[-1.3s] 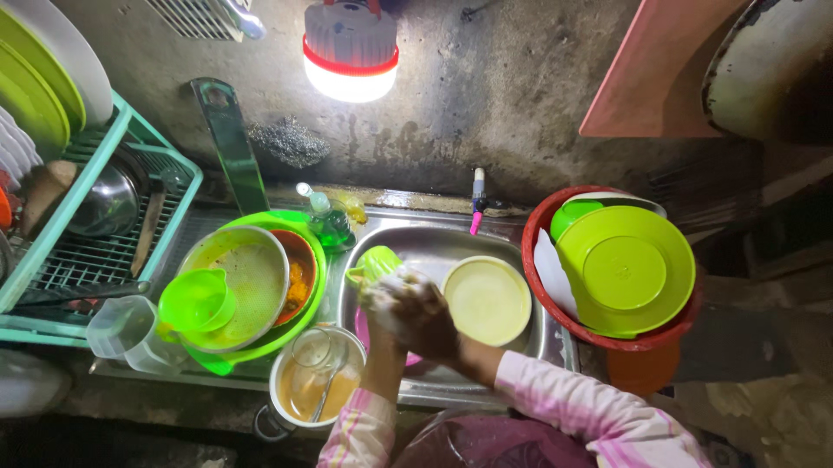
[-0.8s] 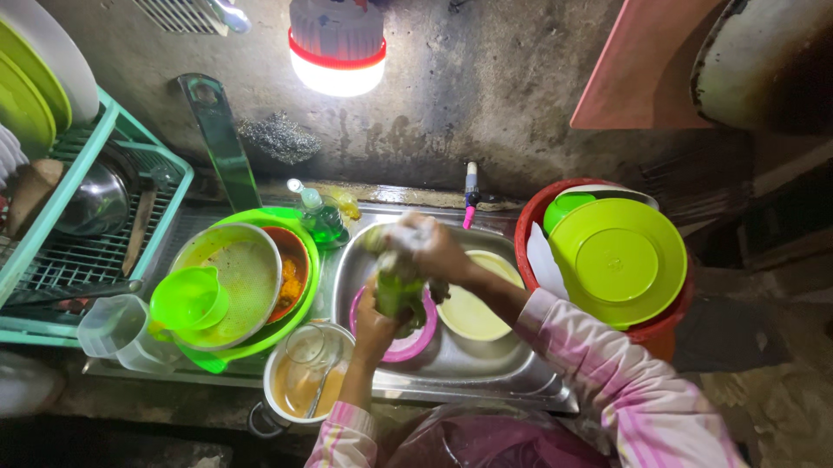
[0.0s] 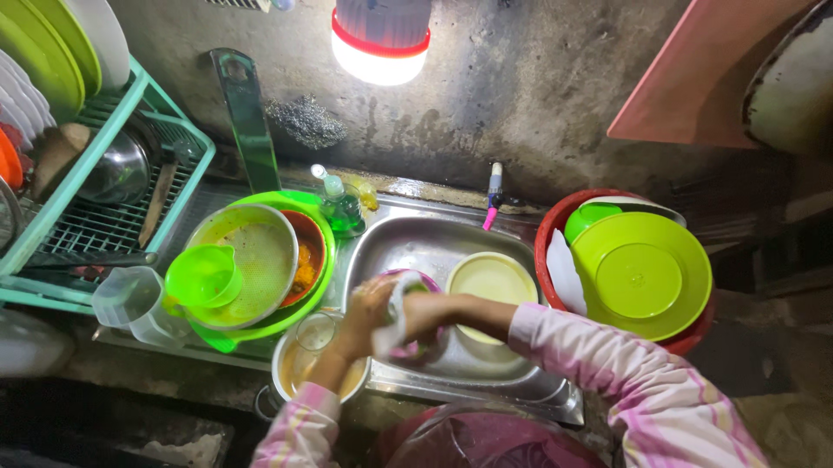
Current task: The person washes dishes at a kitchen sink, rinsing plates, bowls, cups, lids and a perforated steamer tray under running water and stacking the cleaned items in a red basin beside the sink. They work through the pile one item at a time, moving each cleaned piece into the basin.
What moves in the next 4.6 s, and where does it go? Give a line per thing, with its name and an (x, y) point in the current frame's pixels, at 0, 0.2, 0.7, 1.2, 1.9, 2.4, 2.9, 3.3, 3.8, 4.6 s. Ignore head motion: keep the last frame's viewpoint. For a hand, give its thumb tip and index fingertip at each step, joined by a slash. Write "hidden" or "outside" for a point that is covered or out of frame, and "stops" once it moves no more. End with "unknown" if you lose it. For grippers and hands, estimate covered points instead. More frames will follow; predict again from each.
green plastic mug: (406, 292) (404, 294) (401, 299) (410, 277) (416, 283) (373, 301) (369, 334) (370, 323) (415, 327) (405, 331)
soapy green scrubbing cloth: (393, 319) (401, 316) (412, 287) hidden hidden (418, 312) (407, 340) (438, 363) (567, 436) hidden
pink plastic soap bowl: (409, 316) (409, 316) (409, 316) (409, 316) (409, 316) (409, 316) (403, 329) (440, 369) (566, 450) (591, 451)
left hand: (412, 332)/(404, 277) (414, 336)/(410, 280) (412, 319)/(406, 269) (394, 261)/(389, 254) (385, 262)/(394, 258) (340, 277)/(337, 281) (339, 316)/(350, 309) (346, 300)/(363, 297) (395, 303)/(416, 305) (383, 309)/(397, 317)
right hand: (400, 349)/(411, 337) (397, 321)/(402, 334) (402, 299)/(405, 299) (402, 308)/(391, 280) (401, 306)/(390, 285) (407, 305)/(409, 305) (416, 357)/(419, 362) (478, 391)/(476, 376) outside (479, 315)/(474, 312)

